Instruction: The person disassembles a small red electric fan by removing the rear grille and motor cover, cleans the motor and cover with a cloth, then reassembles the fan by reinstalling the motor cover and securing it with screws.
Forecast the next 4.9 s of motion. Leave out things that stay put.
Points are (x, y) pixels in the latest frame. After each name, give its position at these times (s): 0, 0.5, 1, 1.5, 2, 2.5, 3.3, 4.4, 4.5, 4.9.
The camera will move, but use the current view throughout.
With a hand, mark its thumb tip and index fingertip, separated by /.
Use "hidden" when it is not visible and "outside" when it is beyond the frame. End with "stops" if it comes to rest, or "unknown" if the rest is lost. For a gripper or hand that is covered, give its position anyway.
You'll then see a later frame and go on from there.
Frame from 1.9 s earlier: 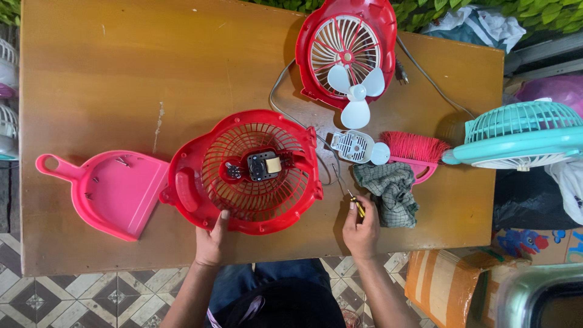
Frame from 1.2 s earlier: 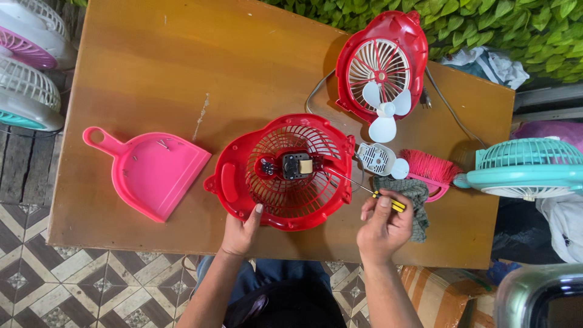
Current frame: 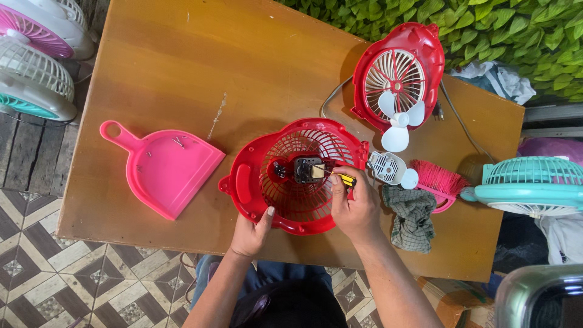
yellow and black screwdriver: (335, 176) (334, 174) (328, 175) hidden hidden hidden hidden (329, 198) (329, 198) hidden
right hand: (333, 177)/(336, 170) (331, 177)/(336, 171) (323, 177)/(329, 172) (320, 176)/(335, 176) (319, 167)/(314, 134) (298, 158)/(299, 145) (304, 148)/(313, 156) (321, 198)/(325, 193) (321, 198)/(325, 194) (310, 198)/(316, 191)

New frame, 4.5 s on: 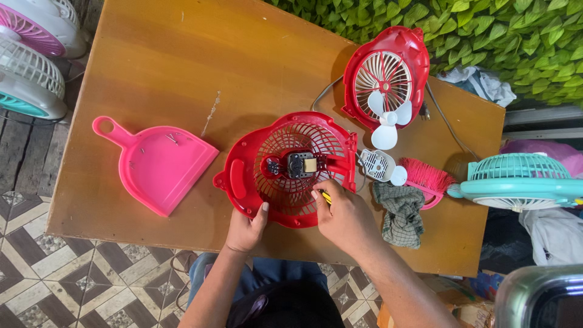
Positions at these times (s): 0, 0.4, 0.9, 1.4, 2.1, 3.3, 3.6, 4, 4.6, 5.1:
red fan housing with black motor: (289, 169) (288, 169) (288, 167) (287, 169) (289, 165) (290, 161) (292, 159) (300, 155) stops
yellow and black screwdriver: (322, 194) hidden hidden hidden hidden (354, 218) (356, 217) (360, 212) stops
left hand: (267, 205)/(265, 197) (267, 205)/(265, 194) (267, 205)/(264, 192) (267, 204)/(264, 193) (269, 203)/(263, 189) (254, 208)/(255, 201) (253, 210)/(254, 199) (255, 208)/(260, 201) (263, 207)/(261, 199) (260, 211)/(256, 203)
right hand: (314, 195)/(319, 190) (304, 194)/(310, 187) (296, 194)/(310, 191) (308, 187)/(314, 159) (309, 184)/(318, 164) (355, 225)/(361, 215) (355, 223)/(365, 209) (360, 218)/(370, 203) (399, 182)/(412, 165) (381, 179)/(390, 160)

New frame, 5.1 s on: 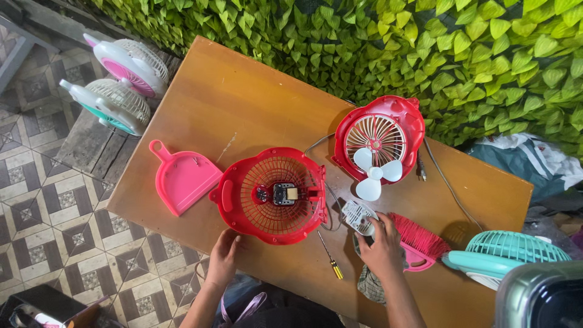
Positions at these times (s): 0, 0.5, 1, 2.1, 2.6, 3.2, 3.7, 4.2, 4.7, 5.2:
white slotted motor cover: (361, 219) (363, 243) (306, 288) (279, 199) (291, 204) (271, 197) (271, 201) stops
left hand: (238, 238)/(240, 230) (233, 246)/(235, 238) (281, 306)/(274, 257) (272, 216)/(262, 180) (305, 244)/(266, 200) (244, 212)/(246, 189) (246, 211)/(248, 188) (243, 213)/(249, 190) (246, 210)/(247, 193) (244, 207)/(246, 196)
right hand: (358, 236)/(370, 218) (388, 238)/(363, 240) (317, 270)/(306, 269) (307, 285)/(307, 280) (292, 213)/(299, 191) (270, 213)/(267, 179) (270, 215)/(271, 183) stops

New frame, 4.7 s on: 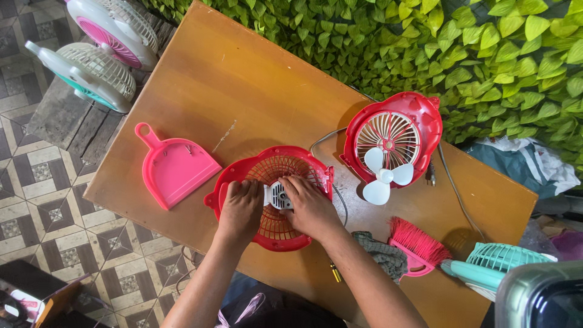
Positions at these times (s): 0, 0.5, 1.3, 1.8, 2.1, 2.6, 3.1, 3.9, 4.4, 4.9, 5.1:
left hand: (256, 205)/(258, 187) (254, 201)/(256, 190) (255, 202)/(259, 184) (256, 201)/(261, 180) (258, 201)/(261, 180) (254, 202)/(256, 195) (259, 208)/(261, 192) (280, 212)/(278, 181) (279, 210)/(279, 173) (205, 192)/(207, 191) (189, 170)/(190, 162)
right hand: (283, 212)/(284, 178) (283, 209)/(285, 175) (288, 206)/(287, 175) (287, 211)/(290, 181) (287, 212)/(292, 181) (287, 213)/(291, 181) (289, 213)/(291, 183) (339, 247)/(346, 236) (328, 266)/(339, 248) (327, 265)/(339, 254) (328, 265)/(338, 256)

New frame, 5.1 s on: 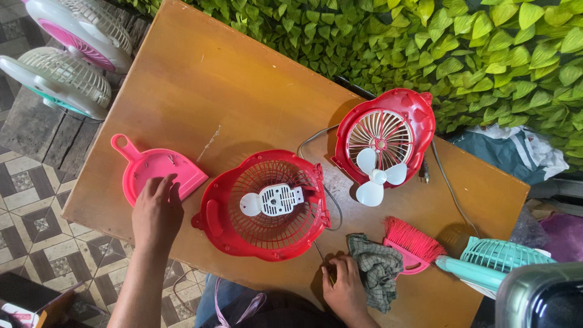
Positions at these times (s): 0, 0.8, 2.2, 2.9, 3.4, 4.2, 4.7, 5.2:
yellow and black screwdriver: (324, 262) (325, 259) (338, 232) (303, 190) (320, 208) (296, 198) (292, 193) (308, 200)
left hand: (173, 185)/(173, 177) (177, 173)/(177, 167) (274, 230)/(268, 202) (271, 221)/(272, 187) (269, 220)/(271, 188) (265, 219)/(270, 189) (264, 219)/(268, 188) (266, 217)/(266, 186)
right hand: (324, 269)/(333, 260) (325, 265)/(333, 260) (325, 232)/(326, 226) (305, 198)/(306, 191) (309, 210)/(312, 206) (299, 204)/(300, 206) (303, 206)/(303, 206) (312, 209)/(312, 199)

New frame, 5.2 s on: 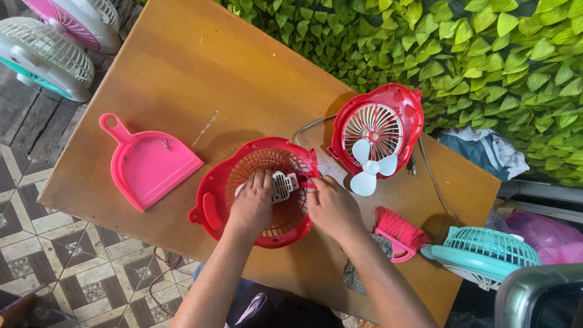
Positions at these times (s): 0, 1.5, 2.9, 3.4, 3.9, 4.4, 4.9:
right hand: (314, 190)/(313, 182) (316, 191)/(319, 185) (308, 189)/(314, 183) (302, 188)/(305, 184) (307, 193)/(312, 174) stops

